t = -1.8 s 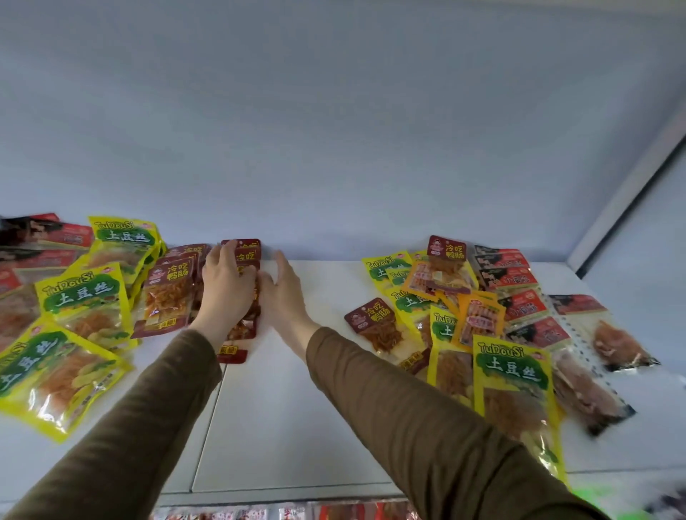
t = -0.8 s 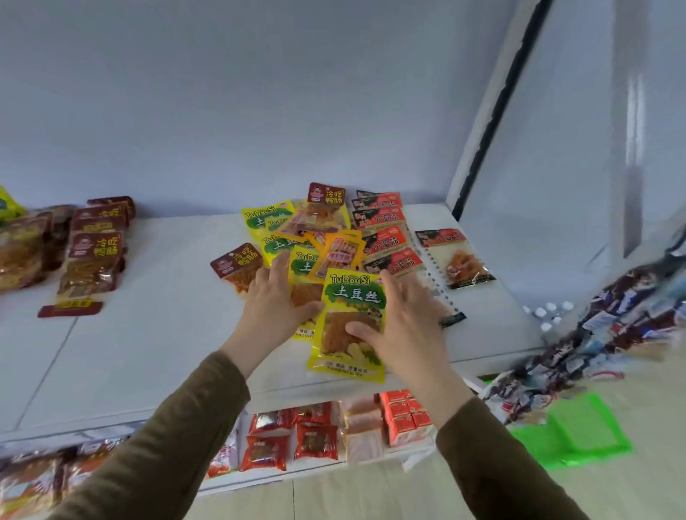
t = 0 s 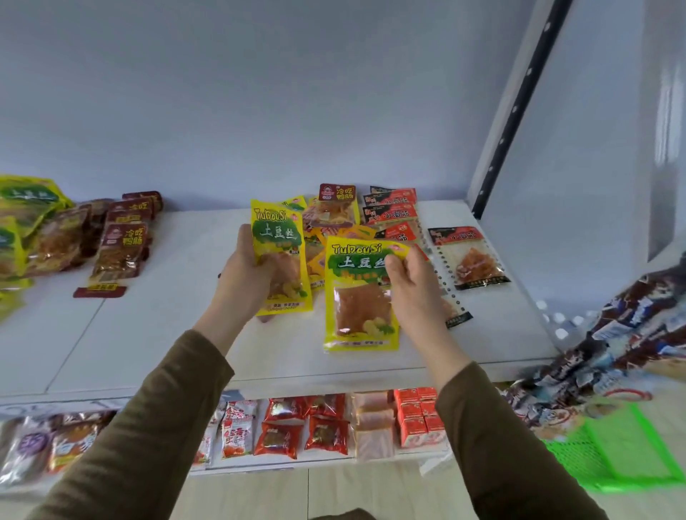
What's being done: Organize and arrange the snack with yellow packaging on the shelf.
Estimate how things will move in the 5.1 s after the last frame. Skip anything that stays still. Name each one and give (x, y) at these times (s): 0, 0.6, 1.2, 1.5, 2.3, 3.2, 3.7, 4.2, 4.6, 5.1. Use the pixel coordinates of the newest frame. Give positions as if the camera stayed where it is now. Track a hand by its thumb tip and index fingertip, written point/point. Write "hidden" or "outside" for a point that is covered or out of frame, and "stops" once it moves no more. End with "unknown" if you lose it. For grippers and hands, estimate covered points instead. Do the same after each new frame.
yellow-green potato snack packets: (361, 294) (276, 272) (244, 264) (245, 261) (248, 231) (231, 255) (219, 261) (213, 261) (217, 263) (226, 265)
pair of yellow-green potato snack packets: (280, 216) (280, 216) (280, 216) (274, 215) (301, 110) (201, 219) (183, 232) (173, 233) (177, 236) (183, 234)
yellow-green potato snack packet: hidden hidden (285, 249) (285, 249) (285, 249) (285, 249) (265, 243) (278, 254) (288, 255) (288, 247)
left hand: (278, 265)/(272, 243) (282, 268)/(263, 249) (247, 258)/(229, 246) (249, 254)/(230, 245) (248, 221)/(237, 214) (233, 249)/(237, 237) (221, 252)/(227, 242) (213, 253)/(220, 243) (220, 254)/(222, 244) (228, 256)/(227, 247)
right hand: (388, 254)/(386, 266) (297, 232)/(295, 234) (274, 213)/(298, 189) (280, 226)/(301, 192) (312, 68)/(310, 70) (317, 195)/(314, 198) (266, 285)/(299, 260) (302, 275)/(310, 252) (283, 265)/(309, 222) (291, 223)/(301, 224)

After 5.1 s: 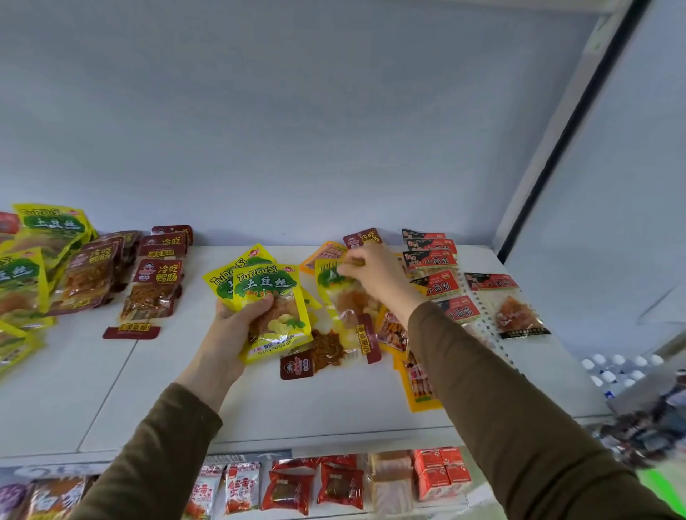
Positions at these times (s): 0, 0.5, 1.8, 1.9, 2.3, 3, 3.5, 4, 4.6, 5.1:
yellow-green potato snack packets: (270, 308) (311, 285) (291, 300) (292, 300) (302, 296) (319, 274) (249, 264) (233, 258) (232, 270) (227, 270)
pair of yellow-green potato snack packets: (230, 276) (275, 252) hidden hidden hidden hidden hidden hidden hidden hidden
yellow-green potato snack packet: (345, 295) (354, 224) (291, 281) (291, 282) (304, 281) hidden hidden hidden hidden hidden
yellow-green potato snack packet: hidden hidden (364, 284) (370, 281) (402, 227) (335, 256) (257, 244) (234, 237) hidden hidden
left hand: (277, 300)/(269, 288) (301, 267)/(299, 270) (302, 296)/(298, 286) (302, 296)/(300, 286) (314, 296)/(312, 284) (313, 251)/(307, 264) (252, 250)/(259, 254) (220, 252)/(190, 241) (227, 248)/(179, 230) (228, 249)/(196, 212)
right hand: (335, 266)/(342, 267) (338, 204)/(338, 189) (365, 286)/(389, 249) (371, 282)/(377, 267) (408, 229)/(416, 241) (344, 258)/(347, 257) (259, 241)/(276, 250) (231, 244)/(253, 243) (233, 246)/(255, 242) (226, 257)/(243, 247)

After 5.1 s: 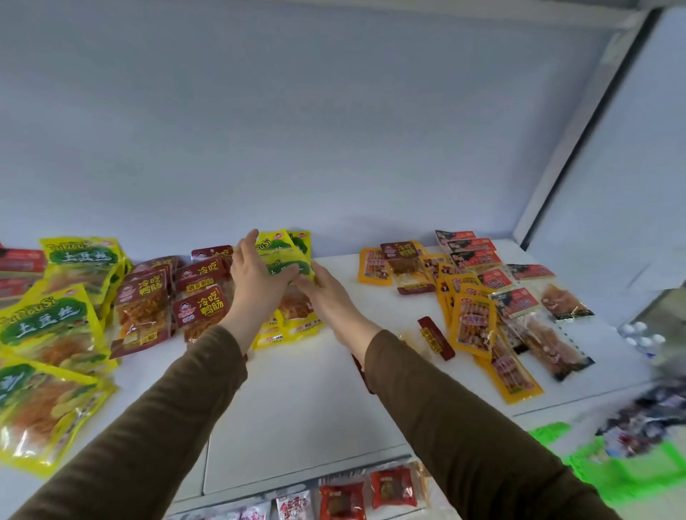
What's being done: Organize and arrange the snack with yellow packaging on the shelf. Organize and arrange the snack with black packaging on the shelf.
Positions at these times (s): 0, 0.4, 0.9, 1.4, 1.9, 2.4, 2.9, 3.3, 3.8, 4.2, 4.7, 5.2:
yellow-green potato snack packets: (283, 287) (281, 301) (284, 315) (280, 310) stops
black-and-red snack packet: (551, 292) (551, 292) (551, 292) (551, 292) (551, 292) (551, 292) (548, 286) (589, 257) (541, 264) (535, 255) (557, 220) (492, 227)
bunch of black-and-red snack packets: (541, 330) (541, 330) (541, 330) (541, 330) (541, 330) (541, 330) (541, 330) (541, 330) (538, 328) (555, 302) (576, 263) (527, 271)
maroon snack packet: (423, 343) (423, 343) (423, 343) (423, 343) (423, 343) (441, 330) (447, 337) stops
left hand: (293, 265)/(253, 231) (291, 277)/(258, 243) (297, 282)/(272, 246) (378, 324)/(361, 276) (421, 349)/(404, 310) (425, 316)/(403, 313) (419, 301)/(398, 269) (540, 334)/(515, 295) (521, 332)/(494, 283) (526, 334)/(489, 276) (543, 259)/(476, 226) (505, 255)/(485, 241)
right hand: (295, 274)/(302, 262) (289, 310)/(295, 283) (314, 319)/(307, 292) (426, 311)/(425, 291) (497, 318)/(497, 301) (547, 301)/(546, 290) (543, 299)/(560, 262) (585, 282)/(574, 261) (501, 297)/(508, 288) (531, 275)/(531, 276) (568, 239)/(559, 233) (507, 245)/(522, 226)

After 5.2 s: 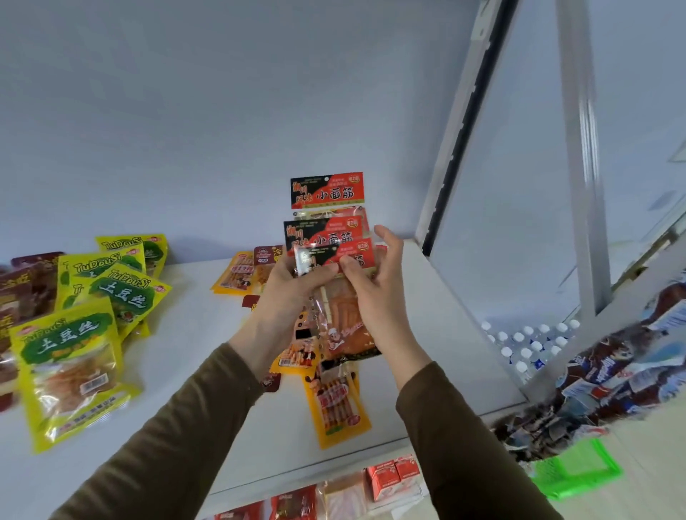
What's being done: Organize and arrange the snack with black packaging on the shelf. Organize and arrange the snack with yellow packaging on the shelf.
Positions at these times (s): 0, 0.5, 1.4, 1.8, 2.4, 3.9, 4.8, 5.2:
black-and-red snack packet: (326, 234) (277, 250) (260, 248) (257, 246) hidden hidden hidden hidden
bunch of black-and-red snack packets: (341, 289) (293, 296) (281, 298) (278, 298) (255, 276) (215, 284) (209, 292) (201, 292)
pair of black-and-red snack packets: (349, 251) (349, 251) (350, 274) (374, 225) (255, 254) (215, 271) hidden hidden
left hand: (339, 268)/(328, 249) (295, 279)/(289, 265) (279, 276)/(271, 265) (273, 274)/(267, 263) (235, 227)/(242, 237) (214, 270)/(194, 261) (225, 253)/(199, 228) (289, 305)/(281, 264)
right hand: (345, 255)/(370, 231) (354, 240)/(347, 245) (343, 262)/(352, 261) (379, 198)/(380, 205) (258, 234)/(261, 230) (228, 255)/(236, 255) (245, 240)/(254, 232) (310, 262)/(313, 250)

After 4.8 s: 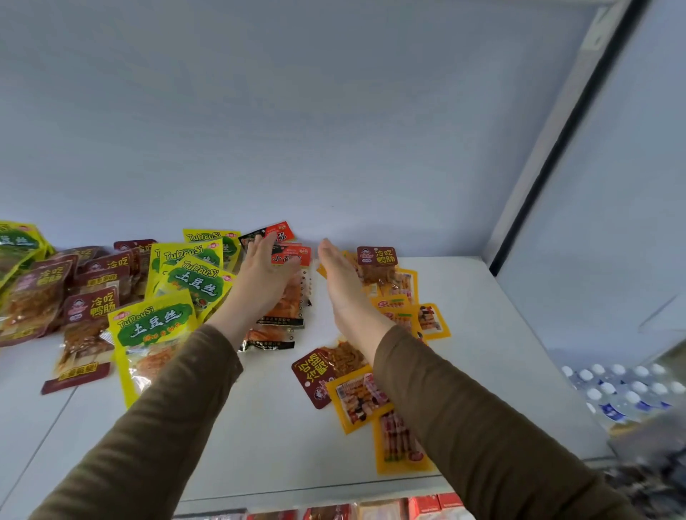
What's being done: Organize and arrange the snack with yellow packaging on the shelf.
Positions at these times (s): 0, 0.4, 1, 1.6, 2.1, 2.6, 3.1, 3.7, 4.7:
bunch of small orange-yellow snack packets: (362, 397) (362, 397) (401, 394) (446, 355) (441, 346) (301, 325) (292, 335) (359, 334) (324, 347)
left hand: (297, 256)/(274, 229) (357, 314)/(351, 272) (387, 393)/(361, 333) (382, 388)/(363, 332) (421, 317)/(418, 302) (299, 320)/(289, 298) (296, 328)/(286, 309) (328, 294)/(363, 298) (328, 328)/(317, 308)
right hand: (319, 245)/(325, 237) (383, 274)/(384, 260) (384, 376)/(426, 319) (446, 331)/(462, 298) (430, 319)/(436, 285) (370, 302)/(377, 285) (329, 315)/(349, 296) (365, 273)/(377, 258) (412, 307)/(412, 301)

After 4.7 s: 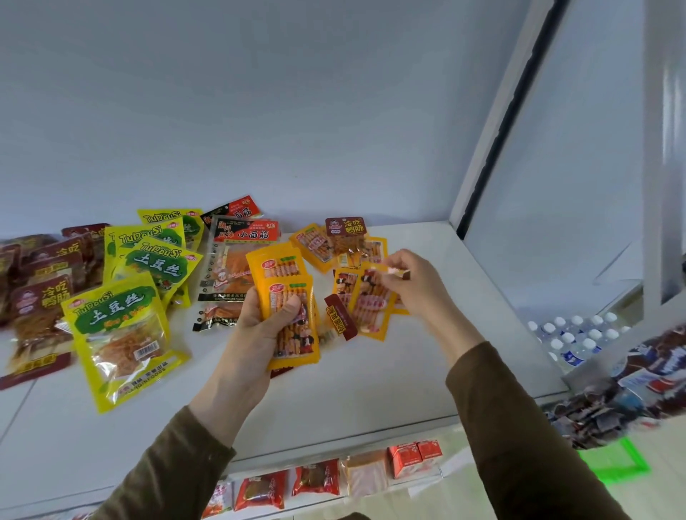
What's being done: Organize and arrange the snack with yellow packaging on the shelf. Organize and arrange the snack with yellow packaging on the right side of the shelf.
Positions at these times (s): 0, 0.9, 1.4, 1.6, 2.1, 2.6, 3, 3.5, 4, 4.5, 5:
bunch of small orange-yellow snack packets: (285, 307) (259, 287) (260, 286) (272, 288) (317, 271) (318, 234) (312, 256) (314, 264) (310, 247) stops
maroon snack packet: (327, 325) (327, 325) (331, 333) (364, 327) (402, 319) stops
maroon snack packet: (347, 238) (347, 238) (359, 237) (399, 245) (434, 254) (435, 259) (435, 259) (435, 259) (435, 259) (435, 259) (443, 252)
several small orange-yellow snack packets: (372, 253) (372, 253) (389, 257) (429, 266) (468, 279) (466, 285) (466, 285) (466, 285) (466, 285) (466, 285) (447, 284)
left hand: (297, 297)/(286, 279) (274, 279)/(258, 264) (274, 276)/(259, 261) (287, 280)/(273, 262) (333, 265)/(318, 246) (328, 237)/(317, 225) (309, 246)/(305, 231) (309, 245)/(300, 224) (379, 261)/(370, 230) (412, 282)/(399, 228) (414, 287)/(402, 231)
right hand: (381, 272)/(382, 266) (289, 273)/(295, 239) (323, 320)/(322, 264) (367, 320)/(361, 272) (408, 285)/(393, 256) (331, 224)/(321, 229) (313, 242)/(302, 227) (333, 242)/(330, 221) (428, 259)/(429, 237) (437, 312)/(481, 277) (428, 295)/(469, 256)

